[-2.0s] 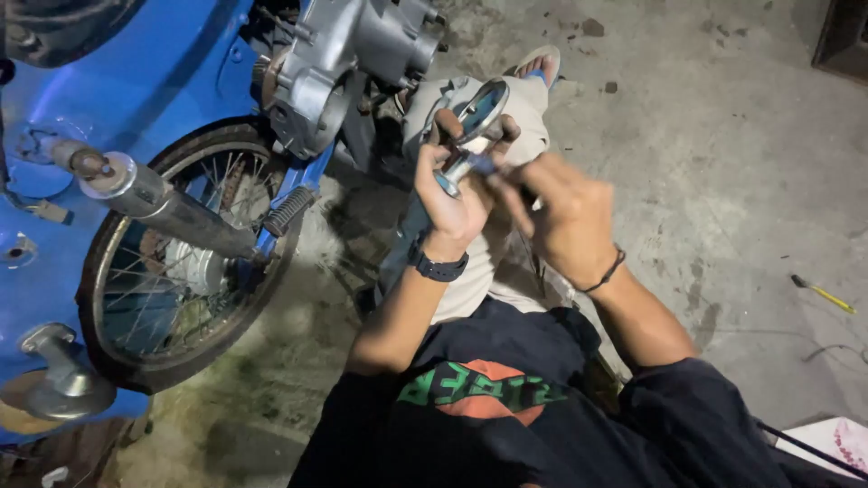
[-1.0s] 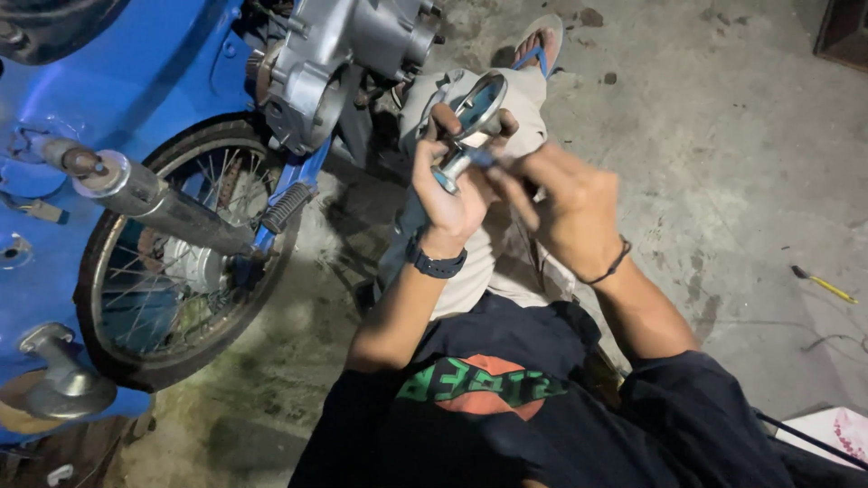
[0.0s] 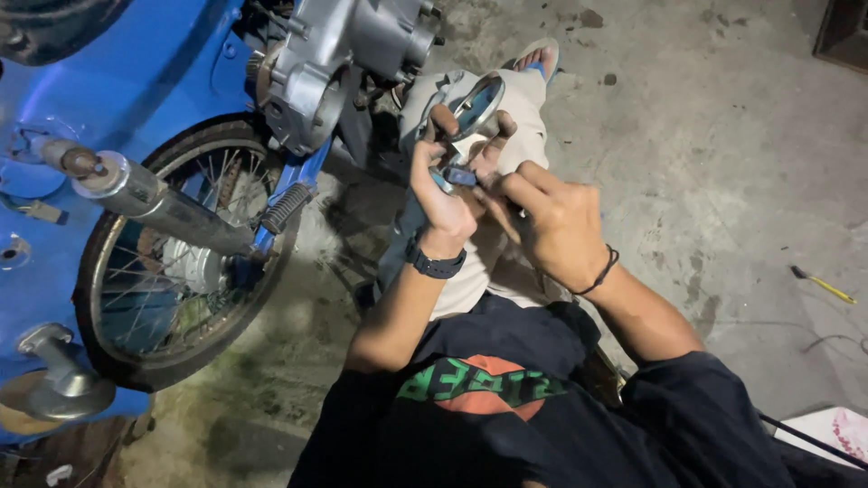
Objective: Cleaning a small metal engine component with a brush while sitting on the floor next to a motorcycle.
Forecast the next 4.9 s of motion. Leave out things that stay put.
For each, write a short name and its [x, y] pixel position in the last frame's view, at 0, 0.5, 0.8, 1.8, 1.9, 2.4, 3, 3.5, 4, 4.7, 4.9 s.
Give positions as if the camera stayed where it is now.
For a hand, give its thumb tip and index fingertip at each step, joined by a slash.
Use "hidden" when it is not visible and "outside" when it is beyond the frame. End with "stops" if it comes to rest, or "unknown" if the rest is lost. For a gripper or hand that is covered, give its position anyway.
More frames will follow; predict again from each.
small blue brush: [488, 186] [498, 178] [490, 183] [518, 155] [495, 179] [515, 158] [504, 175] [516, 161] [512, 163] [494, 181] [512, 164]
right hand: [488, 191]/[503, 203] [489, 184]/[511, 200] [491, 183]/[507, 195] [512, 159]/[525, 170] [493, 187]/[508, 198] [513, 165]/[525, 174] [499, 176]/[511, 187] [505, 165]/[519, 173] [505, 166]/[516, 172] [490, 188]/[501, 191] [505, 166]/[515, 170]

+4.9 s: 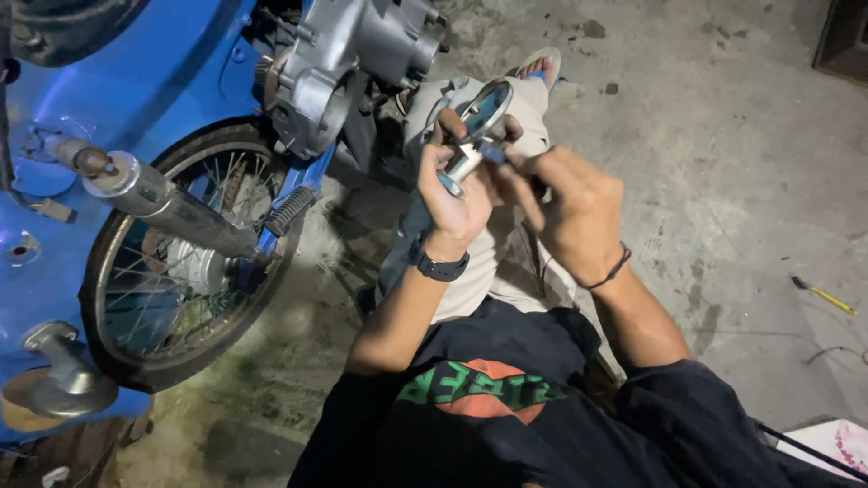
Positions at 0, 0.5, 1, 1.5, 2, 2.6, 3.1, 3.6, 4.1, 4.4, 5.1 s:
small blue brush: [515, 168] [514, 172] [497, 183] [495, 187] [514, 168] [509, 172] [513, 162] [512, 170] [494, 189] [498, 181] [516, 171]
right hand: [508, 170]/[518, 174] [508, 173]/[520, 183] [494, 191]/[507, 197] [490, 197]/[507, 206] [506, 170]/[523, 183] [503, 177]/[515, 187] [505, 168]/[522, 179] [508, 173]/[523, 184] [490, 193]/[506, 204] [494, 186]/[512, 199] [506, 178]/[516, 183]

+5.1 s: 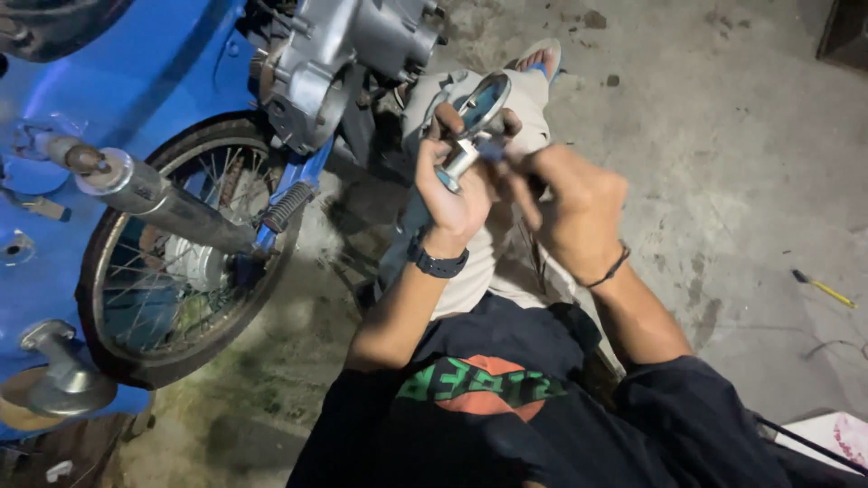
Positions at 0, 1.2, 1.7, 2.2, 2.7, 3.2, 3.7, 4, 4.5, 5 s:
small blue brush: [514, 163] [491, 178] [490, 181] [502, 171] [518, 158] [507, 170] [493, 184] [498, 174] [493, 182] [513, 162]
left hand: [447, 141]/[449, 137] [434, 128]/[444, 131] [443, 138]/[450, 138] [443, 141]/[449, 142] [445, 137]/[449, 134] [435, 123]/[456, 113] [437, 125]/[445, 122] [437, 132]/[459, 129] [442, 137]/[450, 134] [443, 139]/[447, 136]
right hand: [504, 170]/[514, 176] [489, 183]/[497, 183] [487, 186]/[495, 193] [498, 177]/[506, 182] [509, 164]/[519, 167] [504, 173]/[515, 179] [486, 190]/[496, 193] [494, 180]/[506, 183] [486, 187]/[499, 191] [507, 169]/[517, 174]

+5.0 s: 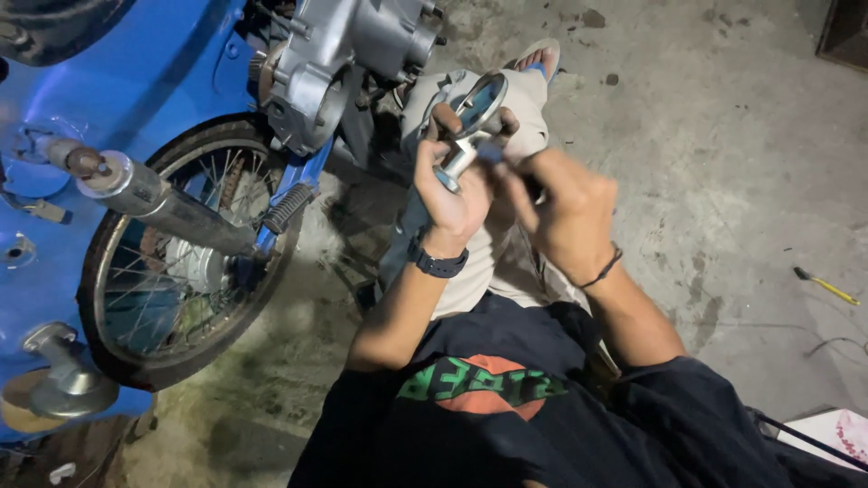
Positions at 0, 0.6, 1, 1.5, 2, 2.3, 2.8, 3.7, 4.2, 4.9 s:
small blue brush: [511, 164] [501, 174] [494, 181] [491, 182] [510, 166] [505, 166] [512, 156] [514, 159] [502, 176] [505, 172]
right hand: [506, 171]/[515, 176] [493, 180]/[505, 182] [488, 189]/[500, 190] [486, 193]/[497, 190] [504, 169]/[517, 175] [502, 166]/[517, 179] [504, 159]/[515, 166] [507, 162]/[518, 169] [498, 177]/[508, 186] [502, 175]/[512, 182]

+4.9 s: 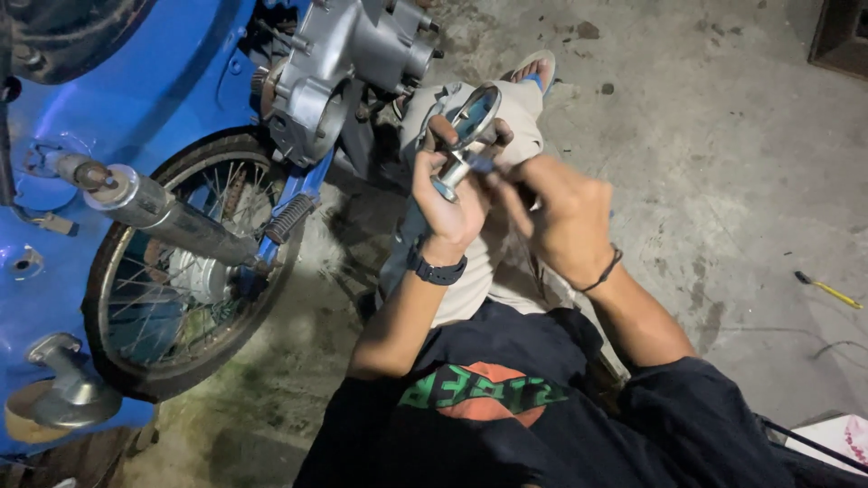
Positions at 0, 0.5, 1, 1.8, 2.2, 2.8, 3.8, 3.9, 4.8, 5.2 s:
small blue brush: [503, 175] [515, 163] [500, 181] [486, 187] [513, 163] [518, 159] [492, 184] [498, 179] [502, 178] [513, 163]
right hand: [501, 178]/[510, 185] [509, 167]/[521, 169] [493, 185]/[506, 190] [483, 193]/[494, 198] [508, 166]/[516, 171] [508, 161]/[520, 164] [487, 192]/[499, 194] [493, 183]/[504, 184] [497, 181]/[505, 185] [508, 168]/[518, 173]

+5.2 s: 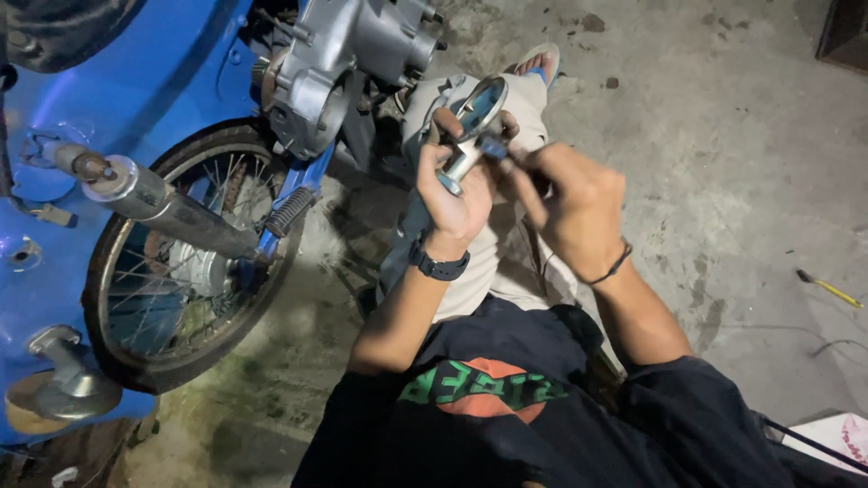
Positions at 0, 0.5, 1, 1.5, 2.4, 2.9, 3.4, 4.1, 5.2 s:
small blue brush: [517, 161] [512, 168] [491, 190] [508, 175] [498, 182] [516, 161] [503, 172] [512, 173] [505, 182]
right hand: [511, 166]/[522, 172] [506, 170]/[516, 174] [484, 195]/[495, 201] [505, 177]/[512, 186] [493, 185]/[504, 192] [507, 163]/[517, 167] [501, 178]/[511, 182] [510, 180]/[517, 185] [499, 186]/[510, 192]

